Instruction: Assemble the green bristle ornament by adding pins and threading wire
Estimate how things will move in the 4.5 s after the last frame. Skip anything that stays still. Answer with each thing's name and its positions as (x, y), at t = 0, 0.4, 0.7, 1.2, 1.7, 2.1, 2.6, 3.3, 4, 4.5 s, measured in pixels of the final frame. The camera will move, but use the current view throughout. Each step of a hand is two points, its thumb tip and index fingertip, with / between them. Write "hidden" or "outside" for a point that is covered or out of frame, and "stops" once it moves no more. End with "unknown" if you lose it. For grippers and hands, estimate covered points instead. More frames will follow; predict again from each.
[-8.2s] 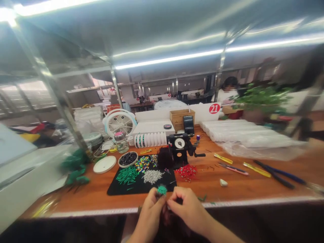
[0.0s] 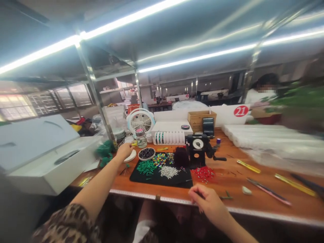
thin wire with small pin: hidden hidden hidden hidden hidden (188, 178) (191, 186) (189, 189) (188, 194) (187, 193)
left hand: (137, 146)/(135, 147) (133, 146)/(130, 145) (164, 155)/(161, 157) (175, 150)/(172, 150) (176, 148)/(174, 150) (188, 179)/(185, 185) (196, 191)/(194, 191) (187, 188)/(188, 193) (184, 185)/(183, 194) (184, 186)/(183, 195)
right hand: (189, 190)/(192, 199) (189, 192)/(192, 202) (189, 191)/(191, 199) (189, 190)/(190, 196) (188, 191)/(191, 197) (189, 174)/(185, 177) (190, 182)/(187, 186) (189, 182)/(189, 188) (190, 193)/(188, 201) (190, 194)/(188, 202)

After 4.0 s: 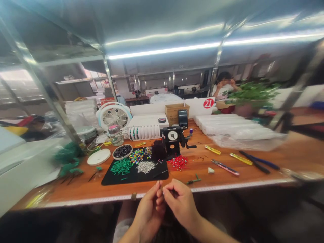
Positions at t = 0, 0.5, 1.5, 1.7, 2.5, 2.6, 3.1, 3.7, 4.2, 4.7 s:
thin wire with small pin: (163, 190) (162, 189) (162, 189) (161, 188) (162, 188) (162, 188) (162, 188) (162, 188) (161, 186) (169, 181)
left hand: (159, 182)/(159, 191) (159, 183)/(158, 192) (161, 183)/(158, 197) (161, 183)/(159, 197) (161, 184)/(159, 199) (161, 185)/(159, 199) (161, 185)/(159, 200) (162, 185)/(160, 198) (164, 185)/(161, 201) (171, 180)/(169, 195)
right hand: (164, 188)/(163, 197) (164, 190)/(162, 198) (162, 187)/(163, 197) (162, 187)/(161, 196) (161, 188)/(164, 198) (161, 188)/(164, 197) (161, 187)/(164, 197) (162, 187)/(164, 197) (162, 184)/(166, 196) (170, 181)/(174, 191)

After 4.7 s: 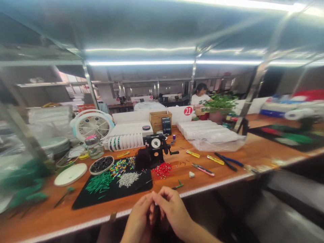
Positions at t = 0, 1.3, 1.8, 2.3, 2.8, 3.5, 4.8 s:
right hand: (153, 194)/(158, 205) (154, 192)/(155, 194) (153, 195)/(152, 196) (150, 195)/(149, 196) (152, 195)/(150, 196) (156, 191)/(153, 194) (159, 192)/(157, 196)

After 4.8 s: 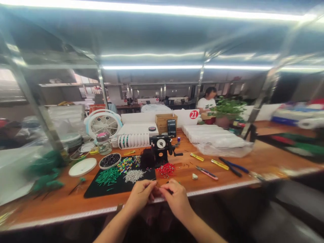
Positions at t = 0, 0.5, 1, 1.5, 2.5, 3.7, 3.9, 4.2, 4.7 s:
thin wire with small pin: (158, 186) (153, 183) (150, 189) (149, 193) (152, 193) (150, 184) stops
left hand: (159, 181)/(159, 189) (146, 172)/(147, 175) (140, 180)/(143, 183) (136, 185)/(138, 186) (151, 188)/(154, 198) (144, 175)/(144, 177) (147, 179)/(146, 179) (148, 180)/(141, 182) (147, 186)/(147, 186)
right hand: (162, 188)/(160, 192) (162, 190)/(161, 196) (161, 193)/(162, 199) (161, 195)/(162, 199) (151, 195)/(152, 200) (151, 189)/(154, 194) (150, 191)/(151, 194) (149, 192)/(150, 194) (149, 186)/(151, 191)

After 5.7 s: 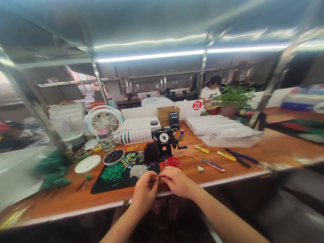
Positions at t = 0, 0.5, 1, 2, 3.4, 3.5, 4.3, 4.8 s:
thin wire with small pin: (159, 178) (160, 178) (160, 180) (164, 182) (168, 196) (169, 196) (166, 191) (159, 196)
left hand: (156, 179)/(158, 179) (157, 180)/(158, 181) (157, 180)/(157, 181) (159, 184)/(165, 188) (168, 198)/(171, 205) (168, 198)/(171, 206) (166, 190)/(163, 195) (161, 190)/(159, 192)
right hand: (164, 177)/(160, 182) (164, 176)/(161, 181) (163, 185)/(161, 183) (168, 182)/(167, 187) (171, 165)/(174, 170) (168, 157)/(170, 161) (169, 191)/(173, 207) (159, 221)/(160, 228)

